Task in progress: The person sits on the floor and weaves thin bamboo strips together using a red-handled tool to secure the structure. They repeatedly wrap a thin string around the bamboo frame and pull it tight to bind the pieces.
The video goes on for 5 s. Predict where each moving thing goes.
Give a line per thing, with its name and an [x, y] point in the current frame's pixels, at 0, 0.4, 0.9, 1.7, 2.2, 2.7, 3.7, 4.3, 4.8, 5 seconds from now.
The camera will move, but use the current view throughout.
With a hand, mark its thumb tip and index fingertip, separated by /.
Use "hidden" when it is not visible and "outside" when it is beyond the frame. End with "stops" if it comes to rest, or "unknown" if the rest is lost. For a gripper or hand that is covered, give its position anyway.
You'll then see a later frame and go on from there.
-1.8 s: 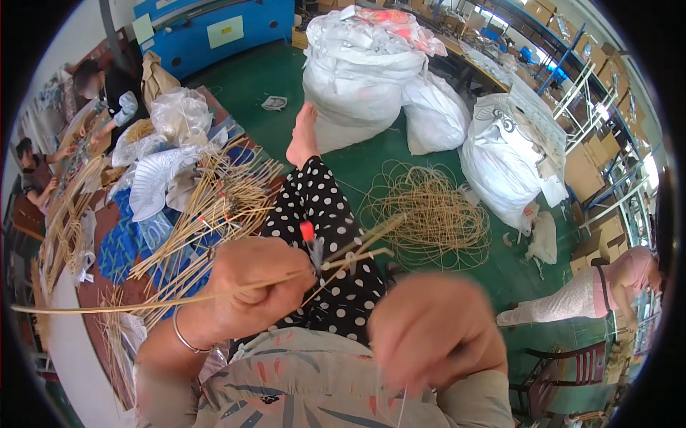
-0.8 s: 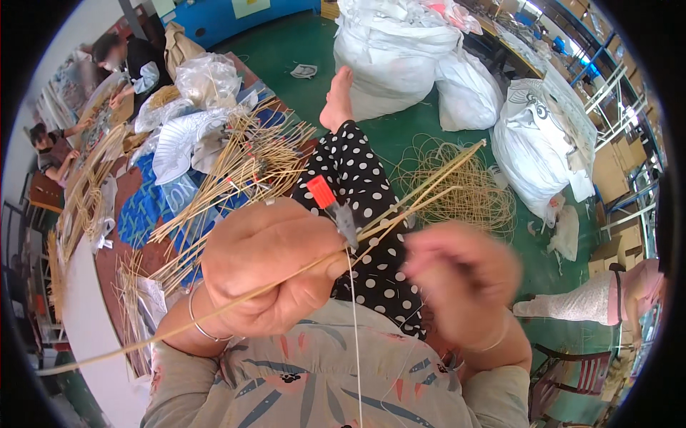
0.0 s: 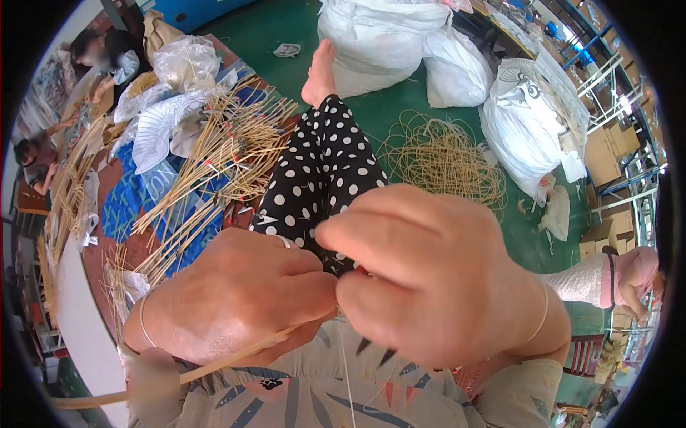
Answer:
bent bamboo strip frame: [268, 342] [271, 363] [329, 326] [283, 212] [314, 162] [392, 310] [341, 313] [317, 200] [298, 214] [308, 208]
red-tipped metal clip: hidden hidden [374, 304] [245, 186] [296, 141] [327, 340] [290, 342] [303, 177] [270, 187] [275, 183]
red-tipped metal clip: hidden hidden hidden hidden hidden [461, 210] [415, 218] [392, 176] [376, 149] [386, 144]
purple-handled thread snips: [375, 349] [360, 289] hidden hidden [373, 270] hidden hidden hidden [359, 294] [369, 241]
thin white string: [348, 380] [344, 381] [349, 381] [336, 373] [327, 366] [396, 383] [388, 373] [333, 312] [306, 330] [302, 332]
left hand: [310, 309]/[320, 302] [316, 340]/[326, 323] [326, 324]/[332, 315] [235, 238]/[237, 229] [284, 189]/[290, 181] [339, 346]/[326, 343] [311, 328]/[289, 324] [309, 212]/[313, 210] [299, 236]/[293, 218] [306, 234]/[301, 213]
right hand: [371, 297]/[371, 290] [365, 310]/[367, 304] [333, 302]/[329, 307] outside [338, 284]/[345, 283] [367, 411]/[381, 366] outside [322, 209]/[329, 207] [335, 318]/[325, 298] [352, 261]/[377, 222]

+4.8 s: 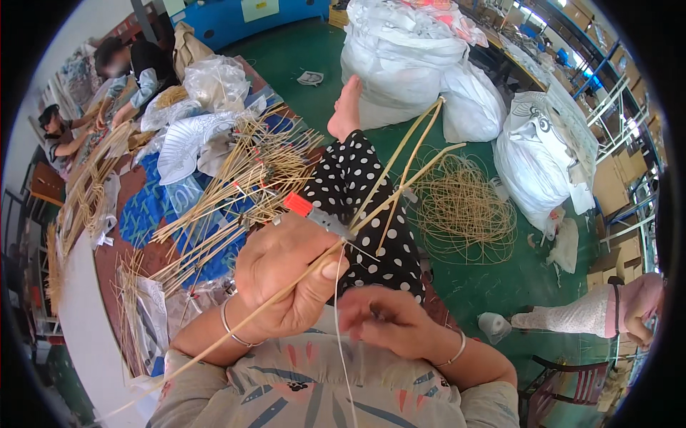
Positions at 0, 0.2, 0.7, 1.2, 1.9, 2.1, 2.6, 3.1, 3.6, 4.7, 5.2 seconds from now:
bent bamboo strip frame: [341, 242] [349, 237] [352, 221] [322, 213] [320, 232] [312, 235] [290, 236] [289, 237] [296, 235] [301, 247] [283, 228]
red-tipped metal clip: [319, 217] [324, 215] [330, 197] [296, 191] [273, 205] [265, 207] [241, 207] [246, 206] [252, 207] [255, 217] [251, 183]
red-tipped metal clip: [407, 194] [415, 189] [418, 189] [403, 213] [384, 236] [375, 238] [353, 237] [353, 243] [360, 239] [360, 246] [345, 259]
purple-handled thread snips: [381, 314] [394, 268] [380, 233] [467, 218] [417, 247] [407, 250] [389, 255] [394, 264] [407, 256] [404, 265] hidden
left hand: [340, 259]/[337, 244] [347, 258]/[343, 241] [346, 238]/[348, 229] [293, 229]/[309, 220] [364, 237]/[366, 225] [354, 235]/[358, 226] [335, 240]/[330, 227] [336, 246]/[334, 232] [333, 232]/[347, 235] [342, 246]/[349, 250] [327, 254]/[329, 245]
right hand: [358, 333]/[350, 317] [378, 284]/[402, 252] [369, 247]/[394, 224] [428, 232]/[433, 200] [382, 252]/[377, 224] [368, 255]/[370, 222] [351, 254]/[347, 225] [353, 261]/[350, 240] [367, 254]/[359, 228] [363, 264]/[357, 241] [398, 254]/[391, 242]

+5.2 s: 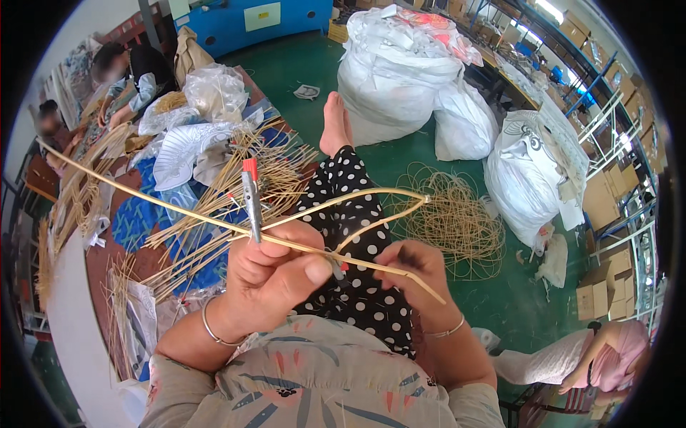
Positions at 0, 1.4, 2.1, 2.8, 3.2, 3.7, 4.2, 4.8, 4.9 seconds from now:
bent bamboo strip frame: [281, 242] [320, 300] [331, 333] [325, 299] [329, 283] [334, 286] [324, 299] [289, 269] [305, 257]
red-tipped metal clip: [252, 199] [284, 241] [258, 357] [310, 248] [316, 235] [323, 238] [306, 256] [245, 234] [276, 227]
red-tipped metal clip: [338, 272] [379, 305] [346, 267] hidden hidden hidden hidden hidden hidden
purple-handled thread snips: hidden [410, 268] [414, 298] [448, 262] [412, 282] [428, 271] [394, 274] [387, 323] [382, 349]
thin white string: hidden [381, 365] [366, 348] [367, 366] [366, 360] [370, 362] [364, 369] [341, 348] [351, 341]
left hand: [321, 267]/[323, 259] [387, 338]/[374, 305] [355, 305]/[363, 277] [373, 335]/[365, 316] [365, 318]/[371, 300] [378, 323]/[371, 309] [367, 329]/[366, 304] [330, 274]/[331, 254] [336, 264]/[340, 247]
right hand: [386, 268]/[380, 257] [366, 308]/[375, 298] [389, 322]/[380, 324] [429, 291]/[418, 261] [376, 306]/[370, 298] [384, 300]/[381, 280] [356, 302]/[364, 299] [358, 341]/[367, 334] [351, 352]/[364, 346]

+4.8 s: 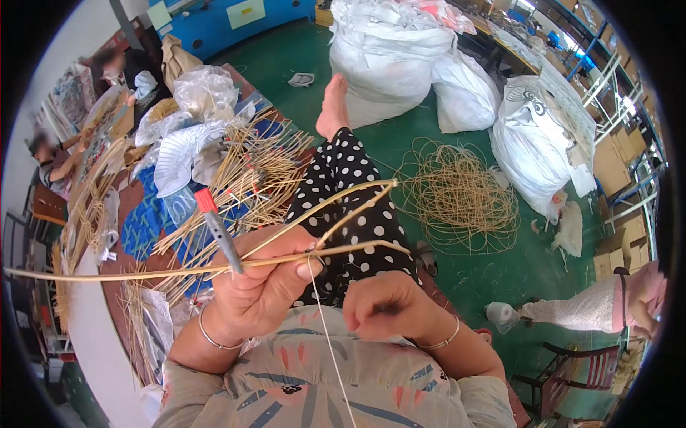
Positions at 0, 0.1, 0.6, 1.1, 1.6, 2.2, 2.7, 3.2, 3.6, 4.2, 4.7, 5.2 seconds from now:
bent bamboo strip frame: [268, 261] [288, 246] [310, 359] [315, 372] [304, 266] [364, 386] [316, 270] [298, 253] [302, 255] [306, 254] [298, 256] [295, 256]
red-tipped metal clip: [220, 230] [253, 219] [211, 358] [230, 398] [257, 264] [273, 265] [285, 265] [264, 219] [266, 219] [273, 219] [260, 224] [259, 224]
red-tipped metal clip: hidden hidden [359, 289] [341, 287] [344, 308] [347, 336] [351, 298] [354, 267] [358, 269] [359, 266] [354, 265] [350, 263]
purple-handled thread snips: [386, 310] [379, 340] [492, 358] [413, 363] [389, 330] [388, 297] [386, 274] [393, 258] [384, 260] [379, 256] [382, 256] [375, 256]
thin white string: [329, 342] [343, 333] [425, 349] [381, 378] [355, 341] [396, 393] [369, 338] [365, 346] stops
left hand: [312, 263]/[311, 241] [321, 252]/[323, 233] [370, 343]/[364, 314] [350, 323]/[345, 311] [332, 254]/[330, 243] [358, 389]/[342, 361] [344, 252]/[345, 245] [349, 281]/[351, 243] [352, 279]/[355, 251] [353, 279]/[356, 248] [348, 281]/[347, 242] [344, 280]/[343, 241]
right hand: [356, 331]/[365, 323] [346, 344]/[359, 338] [518, 393]/[463, 427] [357, 319]/[364, 308] [348, 326]/[357, 319] [367, 377]/[382, 361] [353, 265]/[361, 255] [397, 275]/[409, 240] [382, 277]/[394, 244] [378, 276]/[392, 245] [385, 275]/[399, 241] [379, 280]/[389, 239]

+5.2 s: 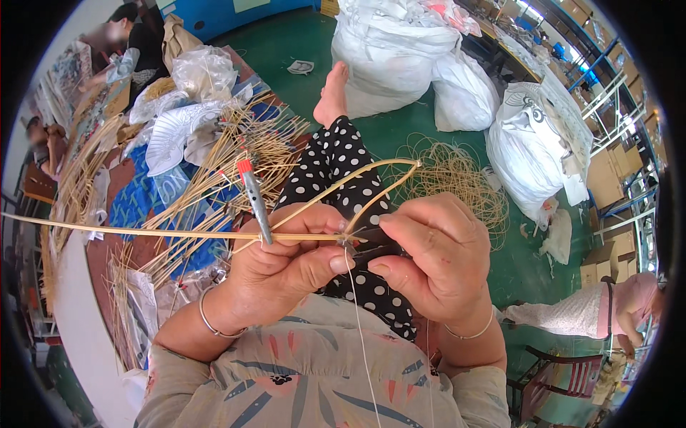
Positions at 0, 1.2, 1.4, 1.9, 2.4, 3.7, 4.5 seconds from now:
bent bamboo strip frame: [292, 236] [297, 236] [299, 238] [305, 240] [304, 228] [327, 252] [293, 240]
red-tipped metal clip: [256, 200] [261, 201] [262, 203] [273, 207] [273, 195] [343, 237] [308, 194]
purple-handled thread snips: [375, 242] [376, 240] [375, 241] [372, 240] [373, 234] [384, 209] [356, 150]
thin white string: [361, 337] [368, 347] [371, 349] [377, 349] [375, 352] hidden hidden
left hand: [341, 264]/[343, 224] [351, 271]/[347, 218] [351, 274]/[350, 221] [353, 278]/[357, 228] [355, 261]/[351, 214] [359, 289]/[360, 284] [321, 278]/[322, 273]
right hand: [376, 267]/[391, 225] [382, 260]/[396, 224] [380, 261]/[395, 223] [373, 255]/[389, 227] [372, 255]/[384, 221] [350, 231]/[345, 204] [321, 164]/[322, 174]

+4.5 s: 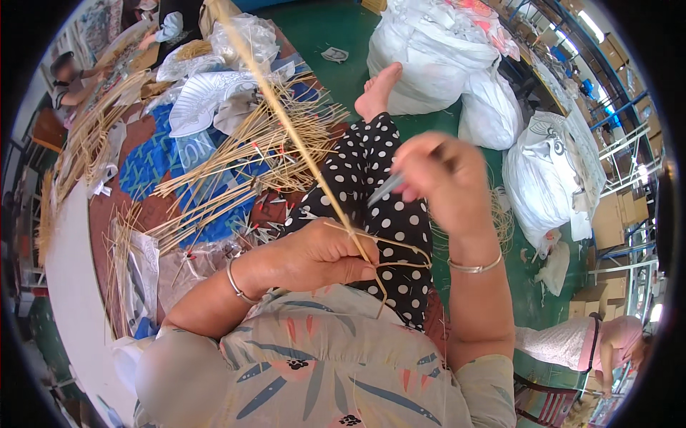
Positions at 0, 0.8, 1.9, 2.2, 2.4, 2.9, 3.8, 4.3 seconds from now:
bent bamboo strip frame: [349, 230] [282, 186] hidden hidden hidden hidden hidden hidden
purple-handled thread snips: [442, 158] [356, 231] [277, 251] [275, 263] [310, 254] [320, 247] [401, 201] [461, 224]
bent bamboo strip frame: hidden hidden hidden hidden hidden hidden [304, 127] [383, 187]
red-tipped metal clip: hidden hidden hidden hidden hidden hidden [285, 119] [370, 152]
red-tipped metal clip: hidden hidden hidden hidden hidden hidden [351, 117] [451, 199]
left hand: [373, 272]/[373, 267] [320, 189]/[330, 184] [134, 201]/[147, 206] [85, 232]/[97, 233] [109, 260]/[117, 260] [163, 202]/[161, 203] [280, 142]/[279, 140] [330, 211]/[329, 197]
right hand: [408, 164]/[401, 172] [354, 211]/[341, 205] [275, 259]/[268, 242] [271, 273]/[267, 260] [297, 264]/[296, 254] [305, 257]/[306, 251] [393, 177]/[386, 172] [456, 211]/[433, 194]

